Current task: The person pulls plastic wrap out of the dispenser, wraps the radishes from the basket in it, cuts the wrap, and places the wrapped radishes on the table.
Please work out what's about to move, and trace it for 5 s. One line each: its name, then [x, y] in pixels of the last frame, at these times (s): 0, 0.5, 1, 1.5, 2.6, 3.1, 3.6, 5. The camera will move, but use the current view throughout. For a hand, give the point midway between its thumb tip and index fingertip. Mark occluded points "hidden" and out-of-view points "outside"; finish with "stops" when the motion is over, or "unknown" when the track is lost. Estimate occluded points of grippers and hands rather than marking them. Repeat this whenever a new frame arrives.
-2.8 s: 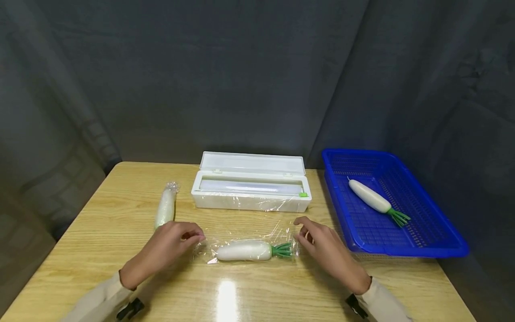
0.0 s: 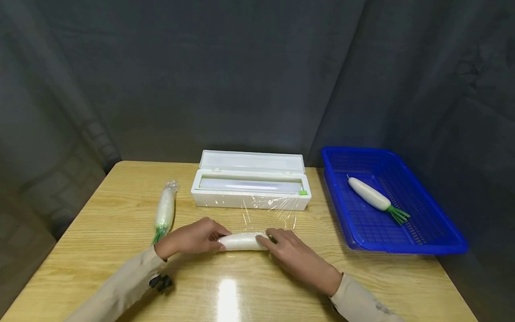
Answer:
white radish with green leaves: [248, 241] [247, 240] [253, 235] [253, 229] [254, 224] [255, 219] stops
sheet of clear plastic wrap: [250, 224] [249, 223] [250, 219] [250, 217] [253, 216] [253, 213] [255, 213] [230, 213]
left hand: [231, 248] [232, 241] [239, 238] [237, 231] [240, 229] [243, 220] [243, 221] [288, 203]
right hand: [267, 246] [265, 244] [265, 236] [276, 228] [280, 224] [279, 221] [276, 223] [301, 193]

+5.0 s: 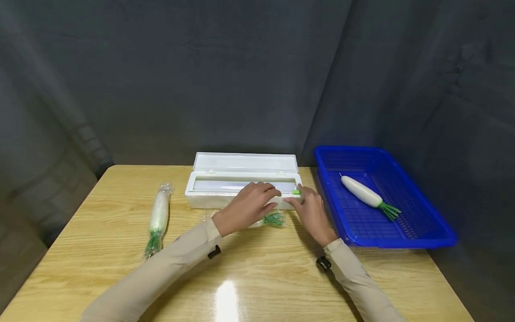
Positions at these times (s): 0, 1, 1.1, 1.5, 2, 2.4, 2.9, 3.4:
green slide cutter: [296, 191] [296, 191] [296, 191] [297, 192] [293, 191] [290, 192] [274, 192] [253, 191]
left hand: [282, 202] [294, 195] [298, 193] [300, 193] [286, 194] [288, 194] [275, 193] [255, 192]

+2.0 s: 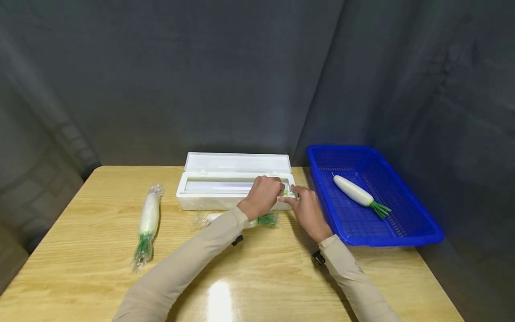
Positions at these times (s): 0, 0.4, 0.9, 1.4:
green slide cutter: [286, 191] [283, 192] [267, 192] [246, 192]
left hand: [279, 194] [281, 194] [268, 194] [248, 193]

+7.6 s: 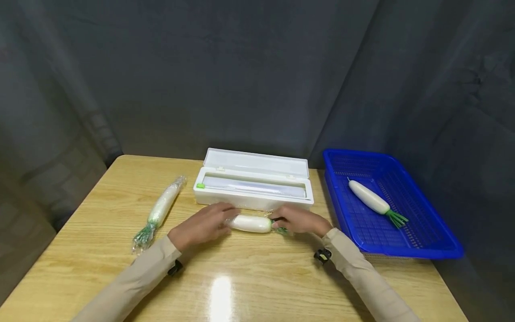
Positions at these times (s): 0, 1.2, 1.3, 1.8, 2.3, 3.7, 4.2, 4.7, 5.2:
white radish with green leaves: [254, 224] [253, 220] [253, 219] [256, 220] [254, 217] [257, 220] [253, 231] [248, 232] [246, 232]
sheet of clear plastic wrap: [254, 222] [253, 219] [253, 218] [256, 220] [254, 217] [257, 220] [253, 231] [248, 232] [246, 232]
left hand: [237, 222] [235, 223] [237, 220] [240, 220] [240, 217] [250, 221] [253, 229] [230, 218] [219, 223]
right hand: [278, 230] [273, 225] [273, 226] [277, 228] [283, 226] [281, 237] [275, 254] [275, 259] [280, 250]

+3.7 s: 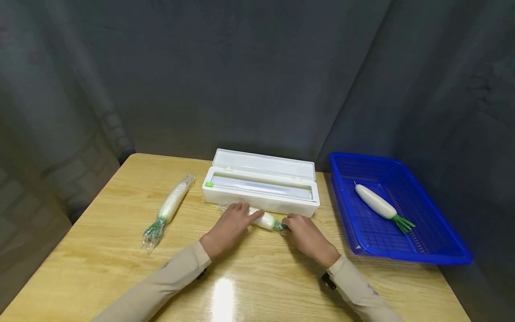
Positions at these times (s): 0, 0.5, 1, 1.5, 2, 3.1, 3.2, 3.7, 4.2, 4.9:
white radish with green leaves: [263, 220] [260, 231] [257, 232] [254, 231] [256, 234] [235, 233] [229, 228] [199, 201] [193, 205] [193, 207]
sheet of clear plastic wrap: [263, 220] [260, 231] [257, 232] [254, 231] [256, 234] [235, 233] [229, 228] [199, 201] [193, 205] [193, 207]
left hand: [256, 220] [259, 228] [236, 216] [225, 221] [244, 229] [233, 246] [224, 243] [190, 211] [188, 211] [189, 216]
right hand: [286, 237] [280, 254] [280, 258] [285, 250] [275, 262] [269, 261] [271, 260] [274, 256] [277, 255] [284, 240]

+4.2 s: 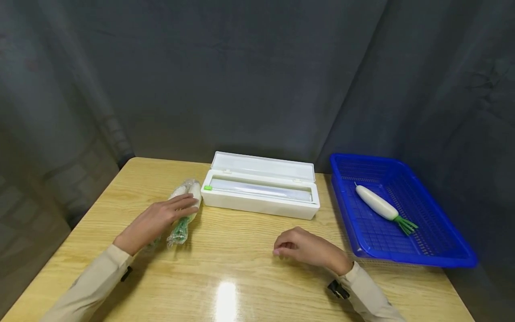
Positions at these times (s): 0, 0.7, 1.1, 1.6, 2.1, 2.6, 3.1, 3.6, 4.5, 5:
white radish with green leaves: [188, 209] [189, 211] [190, 226] stops
sheet of clear plastic wrap: [188, 209] [189, 211] [190, 226] stops
left hand: [187, 214] [188, 219] [194, 219] [205, 213] [221, 199] [230, 190] [231, 191] [231, 191] [231, 186] [232, 184]
right hand: [276, 258] [284, 242] [288, 226] [293, 211] [296, 203] [300, 198] [300, 197] [300, 199] [294, 198] [298, 195]

